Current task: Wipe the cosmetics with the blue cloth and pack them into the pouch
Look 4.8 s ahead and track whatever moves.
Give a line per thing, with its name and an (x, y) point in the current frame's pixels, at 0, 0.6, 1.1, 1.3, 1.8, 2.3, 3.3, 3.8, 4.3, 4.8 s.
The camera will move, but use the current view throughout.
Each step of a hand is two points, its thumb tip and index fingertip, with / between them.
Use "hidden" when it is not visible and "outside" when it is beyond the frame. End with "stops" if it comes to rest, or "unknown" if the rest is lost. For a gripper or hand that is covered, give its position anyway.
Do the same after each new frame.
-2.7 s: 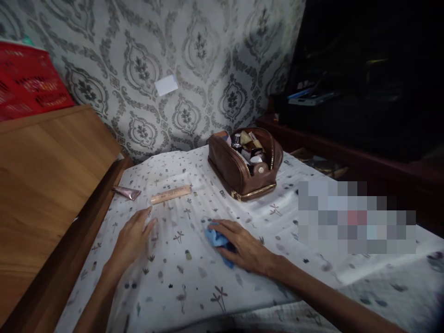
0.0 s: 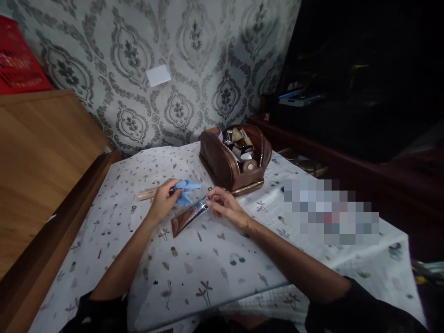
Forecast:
blue cloth: (185, 191) (175, 224) (199, 199) (185, 209) (177, 207) (190, 209) (182, 213) stops
shiny rose-gold tube: (190, 216) (195, 215) (200, 211) (195, 215) (194, 221) (205, 208) (196, 210) stops
left hand: (186, 189)/(189, 188) (172, 224)/(176, 223) (198, 203)/(196, 203) (188, 209)/(184, 213) (171, 202)/(176, 201) (180, 217)/(194, 209) (184, 220)/(184, 203) (189, 218)/(187, 205) stops
right hand: (203, 201)/(208, 200) (204, 201)/(208, 199) (206, 210)/(202, 199) (204, 212)/(202, 201) (205, 200)/(201, 198) (204, 200)/(206, 204) (202, 201)/(205, 204) (202, 208)/(203, 201) (203, 211)/(199, 196) (202, 212)/(199, 200)

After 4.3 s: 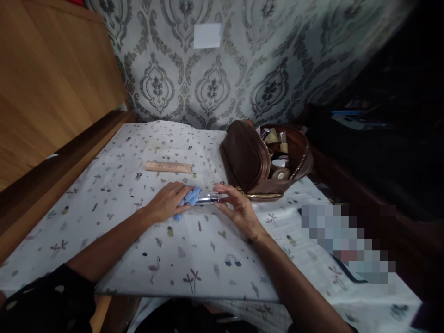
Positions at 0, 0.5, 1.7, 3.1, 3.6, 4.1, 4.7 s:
blue cloth: (189, 199) (191, 199) (192, 190) hidden (206, 190) (211, 173) (219, 147)
shiny rose-gold tube: (203, 198) (205, 199) (202, 194) (237, 199) (251, 183) (232, 200) (238, 175)
left hand: (192, 204)/(194, 192) (192, 204)/(195, 192) (196, 187)/(194, 181) unknown
right hand: (214, 203)/(213, 186) (213, 203)/(212, 189) (214, 196)/(218, 201) (257, 189)/(239, 185) (258, 186)/(236, 188) (247, 192)/(225, 202) (254, 186)/(235, 193)

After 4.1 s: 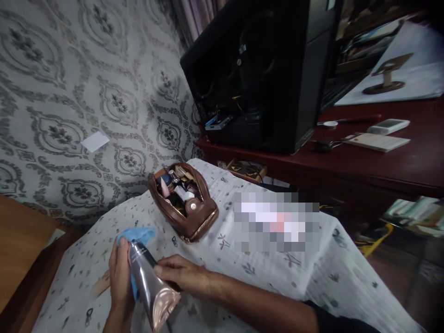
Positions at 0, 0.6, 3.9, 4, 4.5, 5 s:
blue cloth: (141, 257) (124, 237) hidden hidden hidden hidden
shiny rose-gold tube: (153, 285) (147, 252) (170, 180) (174, 180) (174, 189) (178, 193)
right hand: (152, 271)/(159, 284) (156, 258)/(162, 266) (169, 193)/(168, 185) (167, 188)/(169, 176) (172, 194)/(165, 188) (179, 204)/(174, 201)

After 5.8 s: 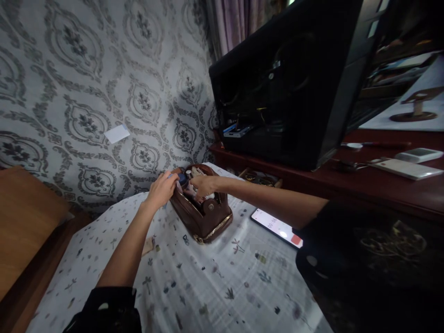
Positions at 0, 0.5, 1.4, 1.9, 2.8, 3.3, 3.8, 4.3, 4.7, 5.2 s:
blue cloth: hidden hidden hidden hidden (137, 243) (147, 269) (175, 280) (160, 260) (167, 265) (159, 263)
beige cosmetic tube: (148, 245) (148, 245) (148, 245) (148, 245) (139, 251) (152, 291) (153, 268) (162, 284) (146, 284) (152, 286)
left hand: (174, 182)/(179, 181) (175, 181)/(180, 180) (177, 181)/(182, 180) (178, 181)/(184, 177) (138, 247)/(138, 238) (148, 248)/(148, 256) (172, 282)/(179, 279) (152, 256)/(154, 258) (167, 273)/(169, 267) (152, 261)/(153, 265)
right hand: (199, 200)/(196, 195) (198, 204)/(189, 194) (198, 201)/(191, 197) (197, 180)/(192, 183) (181, 259)/(174, 261) (159, 275)/(157, 266) (173, 296)/(177, 259) (172, 293)/(173, 274) (168, 288)/(174, 275) (164, 288)/(169, 267)

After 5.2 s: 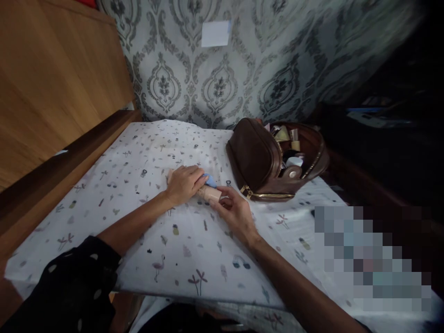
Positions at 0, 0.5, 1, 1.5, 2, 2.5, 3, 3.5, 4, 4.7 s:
blue cloth: (210, 182) (206, 179) (210, 188) (202, 183) (197, 176) (191, 183) (186, 181) (189, 180) (188, 179) (187, 183)
beige cosmetic tube: (206, 192) (209, 187) (218, 199) (227, 196) (236, 203) (224, 198) (224, 195) (224, 196) (224, 196) (230, 207)
left hand: (207, 176)/(200, 181) (214, 177)/(200, 186) (231, 185)/(232, 172) (219, 165)/(206, 163) (206, 166)/(210, 163) (209, 163)/(193, 174) (203, 162)/(194, 175) (207, 176)/(206, 172) (203, 178)/(208, 164) (205, 173)/(206, 171)
right hand: (210, 201)/(214, 191) (208, 195)/(213, 184) (231, 182)/(230, 190) (214, 203)/(211, 177) (227, 189)/(210, 195) (213, 203)/(208, 185) (215, 199)/(210, 185) (214, 202)/(209, 187) (216, 201)/(208, 188) (225, 194)/(210, 192)

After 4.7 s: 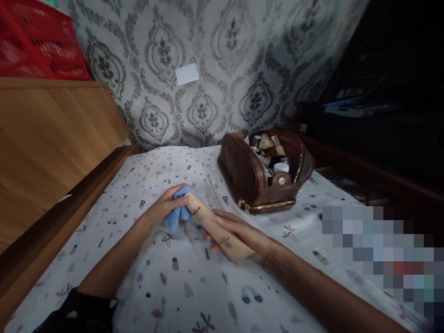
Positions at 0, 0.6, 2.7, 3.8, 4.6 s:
blue cloth: (177, 210) (177, 209) (193, 205) (209, 201) (201, 205)
beige cosmetic tube: (216, 230) (211, 233) (206, 228) (218, 206) (207, 213)
left hand: (191, 197)/(195, 193) (190, 196)/(191, 198) (203, 212)/(197, 203) (210, 211)/(211, 199) (207, 212)/(200, 212)
right hand: (211, 217)/(201, 215) (208, 221)/(200, 223) (202, 219)/(204, 234) (218, 204)/(217, 202) (219, 212)/(213, 201)

